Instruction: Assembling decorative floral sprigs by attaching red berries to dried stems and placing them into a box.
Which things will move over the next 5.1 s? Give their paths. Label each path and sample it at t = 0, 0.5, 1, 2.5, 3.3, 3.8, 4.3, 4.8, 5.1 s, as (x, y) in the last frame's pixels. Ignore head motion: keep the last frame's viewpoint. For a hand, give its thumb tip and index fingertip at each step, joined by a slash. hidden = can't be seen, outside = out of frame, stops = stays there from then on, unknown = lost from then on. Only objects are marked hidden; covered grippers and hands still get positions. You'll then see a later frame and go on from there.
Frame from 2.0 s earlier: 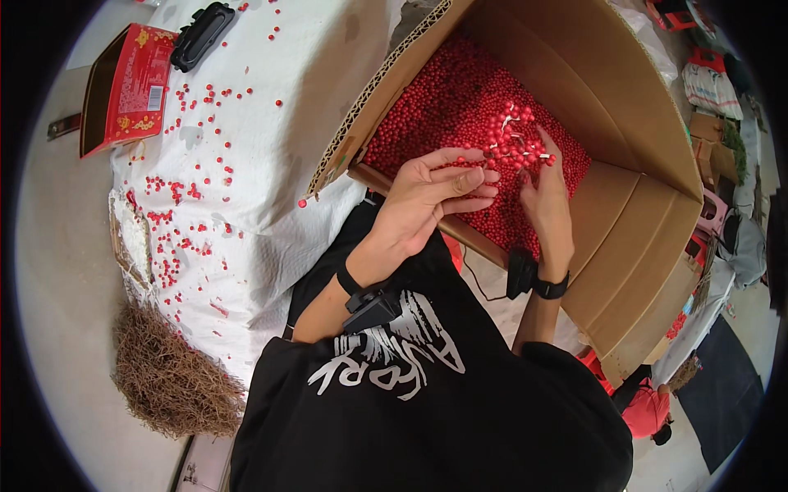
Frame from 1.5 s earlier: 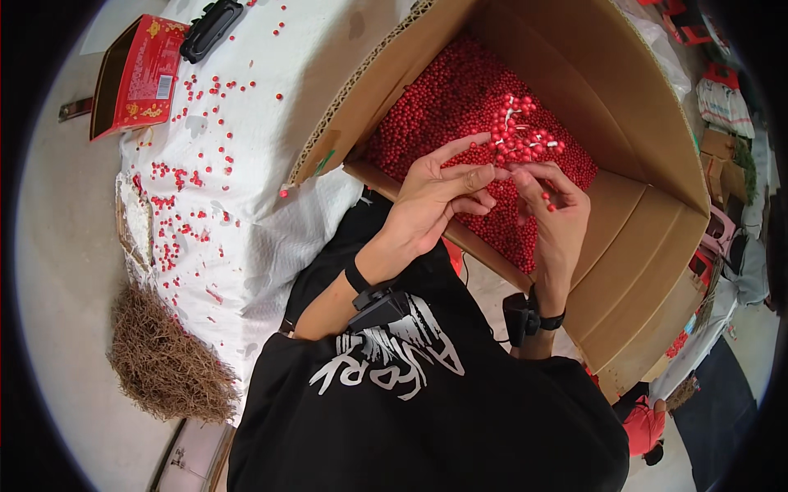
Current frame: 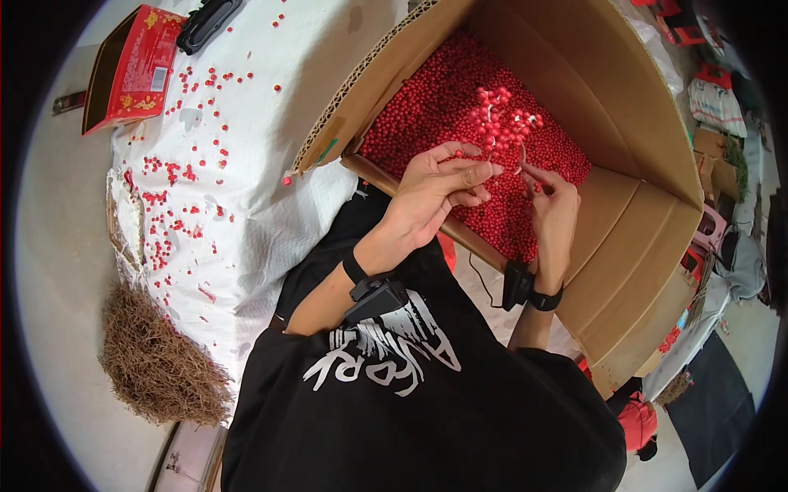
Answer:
red berry sprig: (502, 121) (500, 126) (511, 123) (480, 189) (219, 378) (271, 429) stops
small red stick: (522, 155) (520, 152) (520, 157) hidden (220, 355) (266, 415) stops
left hand: (482, 163)/(476, 150) (483, 170)/(478, 156) (485, 167)/(479, 156) (450, 217)/(468, 204) (247, 371)/(251, 358) (288, 422)/(283, 411) stops
right hand: (529, 179)/(529, 160) (513, 172)/(517, 157) (514, 173)/(508, 169) (528, 146)/(537, 122) (454, 69)/(422, 43) (246, 378)/(248, 375) (272, 411)/(268, 411) stops

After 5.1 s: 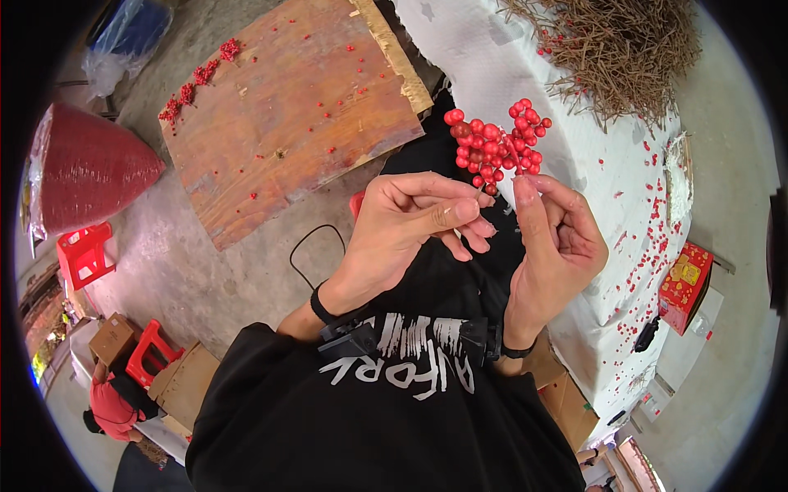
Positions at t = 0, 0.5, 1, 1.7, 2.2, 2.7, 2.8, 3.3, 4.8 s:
red berry sprig: (495, 146) (478, 127) (464, 112) (277, 102) (274, 36) (261, 37) (260, 36) stops
small red stick: (513, 157) (509, 152) (527, 152) (447, 124) (479, 134) (512, 149) (514, 147) (548, 154) (615, 194)
left hand: (468, 197)/(483, 197) (458, 182)/(473, 184) (442, 167)/(461, 169) (282, 130)/(295, 124) (271, 56)/(279, 53) (263, 46)/(266, 45) (260, 47)/(263, 47) (260, 60)/(265, 53) (569, 109)/(559, 114)
right hand: (516, 185)/(530, 173) (510, 186)/(522, 173) (533, 183)/(519, 181) (469, 162)/(468, 151) (496, 160)/(496, 152) (524, 171)/(523, 169) (526, 170)/(524, 167) (557, 175)/(557, 171) (615, 239)/(624, 226)

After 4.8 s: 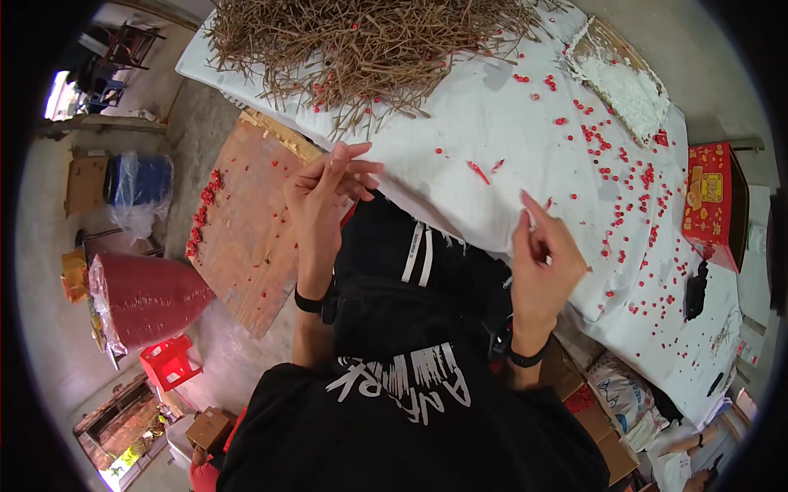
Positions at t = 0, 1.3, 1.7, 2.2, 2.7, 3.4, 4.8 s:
forked dried twig: hidden hidden (439, 11) (613, 121) (608, 148) (665, 158) (634, 123)
left hand: (340, 147)/(363, 146) (384, 34)/(383, 21) outside (570, 126)/(575, 115) (611, 202)/(614, 195) (593, 178)/(596, 181) (552, 114)/(552, 137)
right hand: (528, 221)/(530, 198) (679, 235)/(691, 213) (675, 241)/(687, 220) (635, 182)/(645, 150) (643, 207)/(655, 187) (656, 191)/(656, 181) (653, 151)/(655, 144)

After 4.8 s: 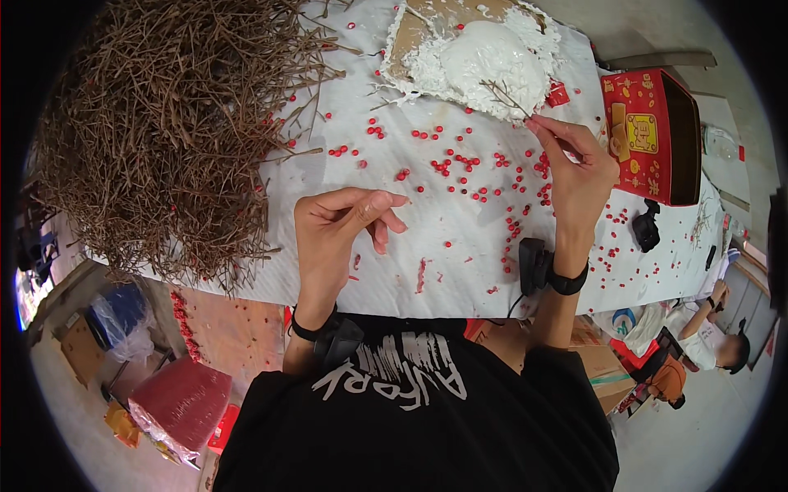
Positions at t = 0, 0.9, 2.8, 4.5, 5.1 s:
forked dried twig: (507, 100) (516, 99) (525, 96) (515, 77) (532, 72)
left hand: (380, 190)/(395, 201) (377, 188)/(391, 196) (367, 181)/(387, 192) (359, 177)/(383, 191) (357, 176)/(381, 191)
right hand: (542, 128)/(545, 116) (547, 124)/(549, 109) (562, 108)/(553, 101) (547, 96)/(549, 82) (568, 84)/(560, 82)

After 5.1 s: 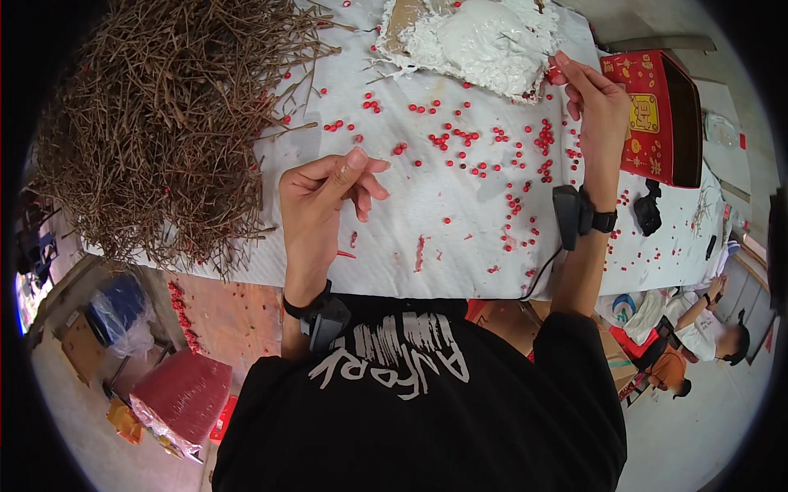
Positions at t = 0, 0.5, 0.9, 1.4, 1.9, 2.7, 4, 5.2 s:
forked dried twig: (529, 48) (532, 46) (520, 44) (524, 51) (544, 62) (545, 4) (550, 18) (552, 14)
right hand: (566, 60)/(558, 59) (575, 61)/(569, 53) (553, 65)/(551, 52) (551, 75)/(550, 61) (583, 80)/(582, 68) (580, 13)/(573, 15) (587, 25)/(585, 19) (584, 20)/(584, 24)

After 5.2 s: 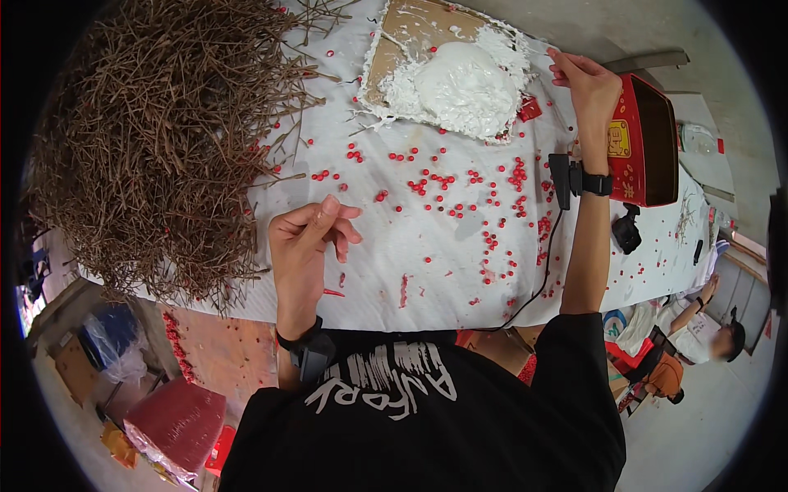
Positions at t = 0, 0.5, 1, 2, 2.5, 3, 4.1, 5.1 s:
forked dried twig: (526, 48) (544, 22) (526, 55) (551, 244) (499, 295) (509, 330) (504, 317) (421, 379)
left hand: (328, 198)/(351, 215) (328, 197)/(352, 211) (326, 195)/(352, 209) (480, 310)/(494, 268) (468, 345)/(475, 325) (467, 371)/(476, 356) (434, 352)/(452, 343) (401, 405)/(410, 396)
right hand: (557, 52)/(557, 55) (585, 44)/(579, 37) (557, 59)/(559, 54) (540, 279)/(524, 274) (499, 340)/(479, 316) (507, 355)/(492, 341) (462, 348)/(488, 334) (456, 398)/(456, 391)

